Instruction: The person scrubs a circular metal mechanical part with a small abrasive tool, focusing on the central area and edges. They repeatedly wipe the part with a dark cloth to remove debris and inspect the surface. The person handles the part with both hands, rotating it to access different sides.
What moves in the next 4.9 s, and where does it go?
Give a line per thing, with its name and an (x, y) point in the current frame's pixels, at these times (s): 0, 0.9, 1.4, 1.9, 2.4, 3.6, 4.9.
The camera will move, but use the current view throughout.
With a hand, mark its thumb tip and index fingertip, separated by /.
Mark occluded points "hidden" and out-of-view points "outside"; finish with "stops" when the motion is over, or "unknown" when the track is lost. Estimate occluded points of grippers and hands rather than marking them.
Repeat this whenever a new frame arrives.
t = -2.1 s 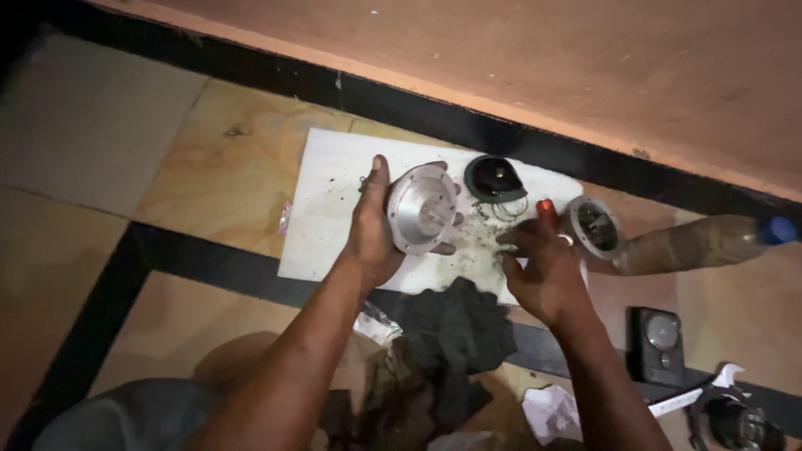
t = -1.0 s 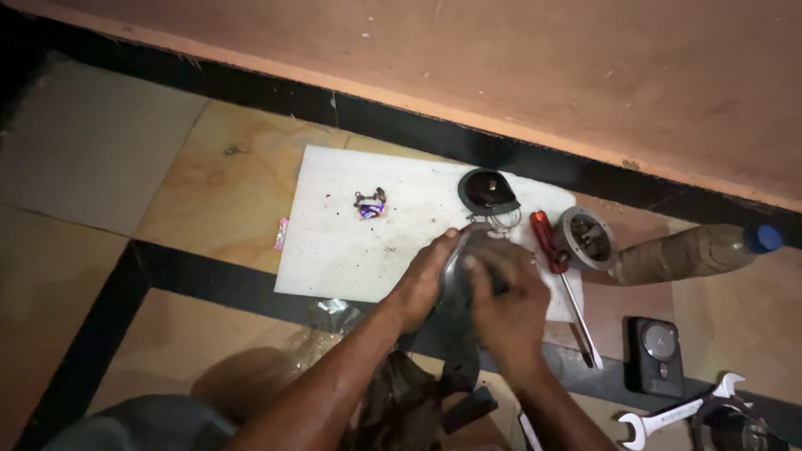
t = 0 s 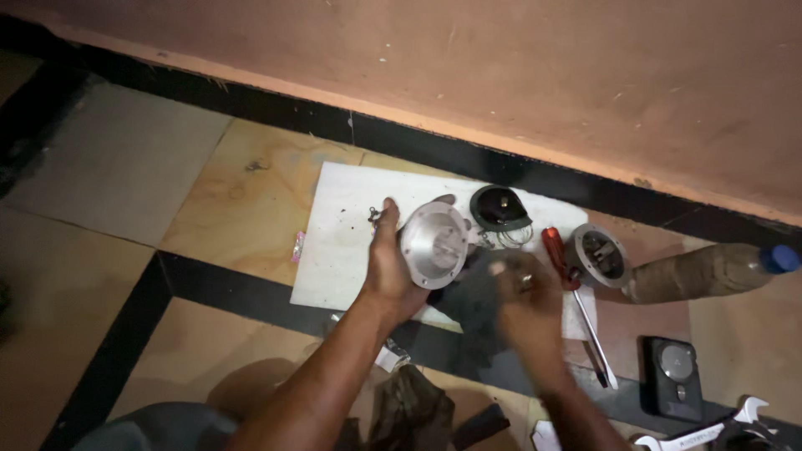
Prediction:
round silver metal cover: (435, 246) hidden hidden (494, 275) (429, 239) (421, 231) (459, 257)
dark cloth: (476, 304) (471, 315) (473, 331) (482, 333) (440, 322) (440, 372) (440, 372)
small brown abrasive strip: hidden hidden hidden hidden (525, 279) hidden (513, 265)
left hand: (389, 202)/(455, 201) (459, 246)/(486, 228) (464, 253)/(486, 238) (483, 262)/(493, 263) (374, 204)/(438, 194) (373, 192)/(429, 181) (435, 238)/(477, 209)
right hand: (491, 266)/(494, 255) (486, 267)/(494, 246) (489, 269)/(490, 257) (505, 253)/(510, 247) (455, 294)/(438, 278) (509, 296)/(507, 285) (499, 271)/(507, 248)

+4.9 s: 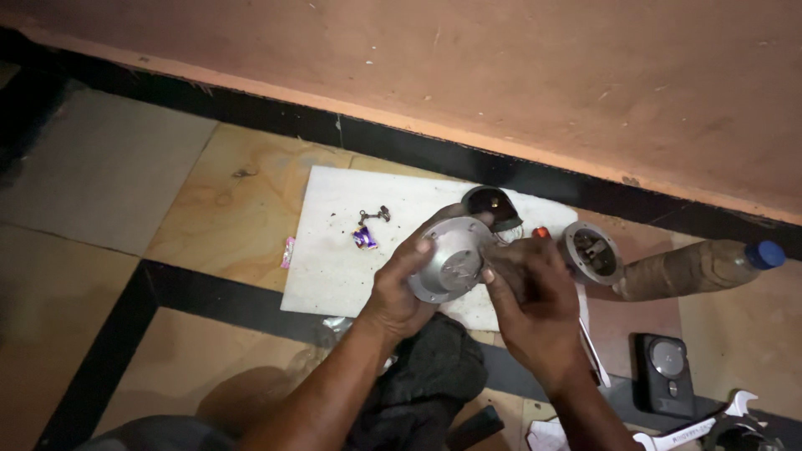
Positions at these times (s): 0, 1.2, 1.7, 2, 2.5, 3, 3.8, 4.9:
round silver metal cover: (450, 259) (461, 274) (457, 271) (456, 274) (463, 278) (465, 281) (464, 289) (452, 262)
left hand: (424, 241)/(466, 210) (445, 242)/(483, 237) (435, 239)/(478, 232) (434, 238)/(479, 235) (441, 243)/(472, 251) (446, 248)/(481, 254) (452, 248)/(482, 265) (440, 227)/(486, 236)
right hand: (490, 272)/(498, 249) (498, 263)/(498, 249) (499, 269)/(497, 254) (499, 269)/(497, 255) (505, 272)/(487, 255) (496, 268)/(477, 253) (485, 285)/(464, 265) (458, 297)/(444, 286)

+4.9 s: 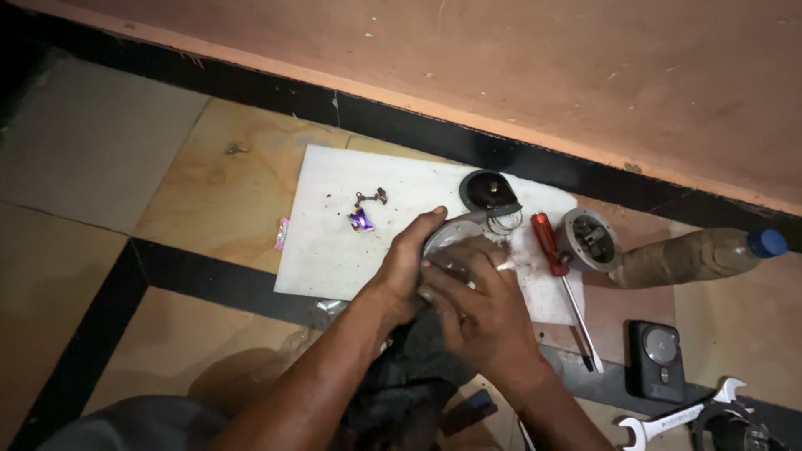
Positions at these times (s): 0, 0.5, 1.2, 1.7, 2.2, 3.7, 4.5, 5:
round silver metal cover: (449, 247) (458, 263) (458, 260) (449, 267) (454, 268) (460, 261) stops
left hand: (438, 211)/(484, 220) (438, 216)/(488, 223) (437, 225)/(481, 222) (437, 236)/(468, 235) (438, 232)/(482, 234) (429, 225)/(475, 226) (422, 223)/(468, 226) (432, 225)/(474, 216)
right hand: (454, 281)/(441, 270) (466, 258)/(467, 243) (473, 244)/(475, 237) (473, 250)/(474, 237) (472, 250)/(476, 241) (475, 243)/(474, 232) (459, 248)/(459, 241) (489, 238)/(490, 233)

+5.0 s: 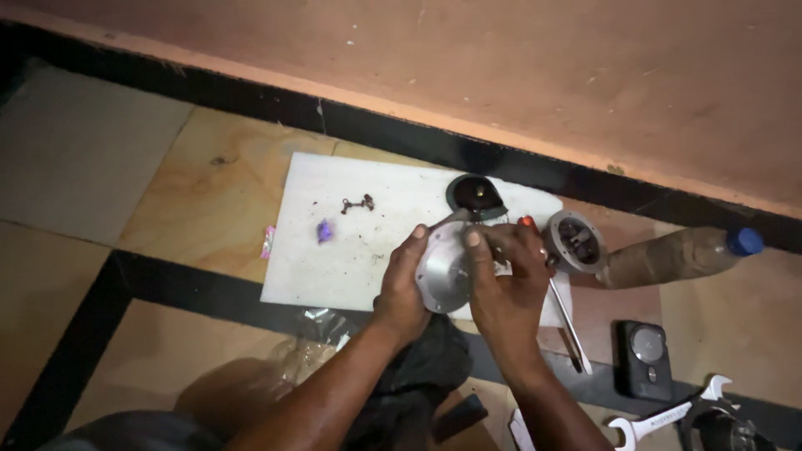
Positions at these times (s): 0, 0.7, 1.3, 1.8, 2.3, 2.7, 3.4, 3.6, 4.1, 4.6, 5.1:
left hand: (418, 231)/(460, 220) (408, 223)/(463, 206) (417, 226)/(470, 217) (416, 231)/(466, 241) (414, 229)/(466, 233) (422, 229)/(467, 215) (416, 233)/(457, 225) (421, 224)/(463, 230) (420, 229)/(458, 225) (416, 222)/(458, 213) (411, 220)/(458, 215)
right hand: (474, 243)/(475, 238) (462, 257)/(454, 238) (475, 246)/(456, 231) (468, 257)/(449, 238) (471, 267)/(451, 240) (479, 253)/(460, 242) (479, 255)/(459, 236) (478, 258)/(460, 242) (473, 255)/(456, 243) (475, 258)/(455, 240) (476, 249)/(459, 233)

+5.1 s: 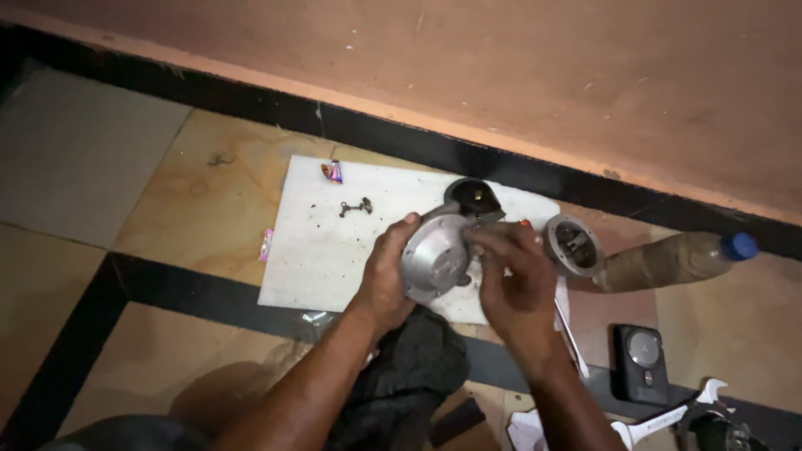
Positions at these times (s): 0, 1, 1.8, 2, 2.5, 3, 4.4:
round silver metal cover: (437, 258) (432, 264) (422, 248) (427, 249) (428, 259) (415, 239) (440, 307)
small brown abrasive strip: (480, 242) (475, 250) (469, 252) (473, 246) (475, 269) (501, 262) (474, 261)
left hand: (410, 222)/(457, 217) (413, 213)/(456, 217) (392, 213)/(439, 214) (392, 205)/(441, 205) (404, 211)/(454, 218) (372, 203)/(432, 205) (444, 266)/(460, 265)
right hand: (475, 251)/(457, 234) (471, 249)/(462, 238) (472, 251)/(464, 237) (464, 250)/(460, 232) (471, 251)/(475, 237) (509, 239)/(511, 228) (465, 262)/(468, 244)

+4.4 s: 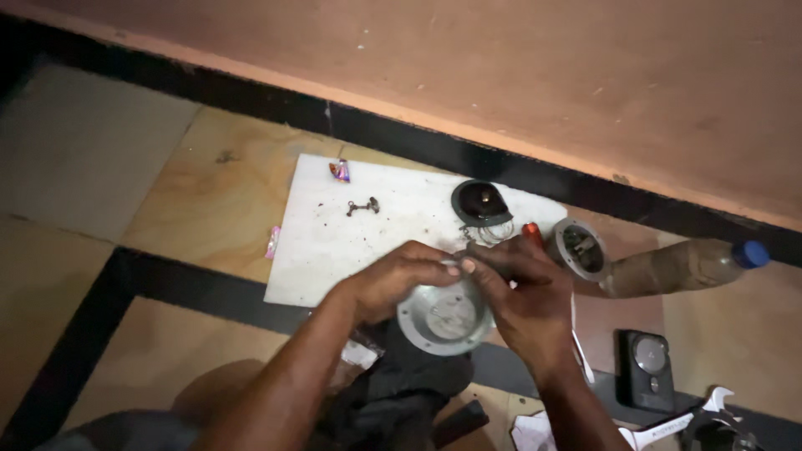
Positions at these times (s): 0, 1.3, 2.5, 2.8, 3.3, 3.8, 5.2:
round silver metal cover: (446, 308) (427, 286) (437, 279) (444, 270) (436, 239) (454, 249) (440, 246)
small brown abrasive strip: (482, 263) (478, 263) (488, 259) (495, 266) (468, 292) (496, 258) (475, 277)
left hand: (452, 268)/(467, 267) (438, 257)/(457, 258) (431, 242)/(451, 240) (428, 230)/(443, 225) (407, 217)/(435, 217) (420, 219)/(447, 218) (413, 211)/(434, 223)
right hand: (473, 264)/(477, 246) (470, 261)/(469, 254) (475, 264)/(476, 252) (484, 253)/(489, 248) (491, 248)/(494, 249) (488, 251)/(491, 253) (479, 257)/(480, 261)

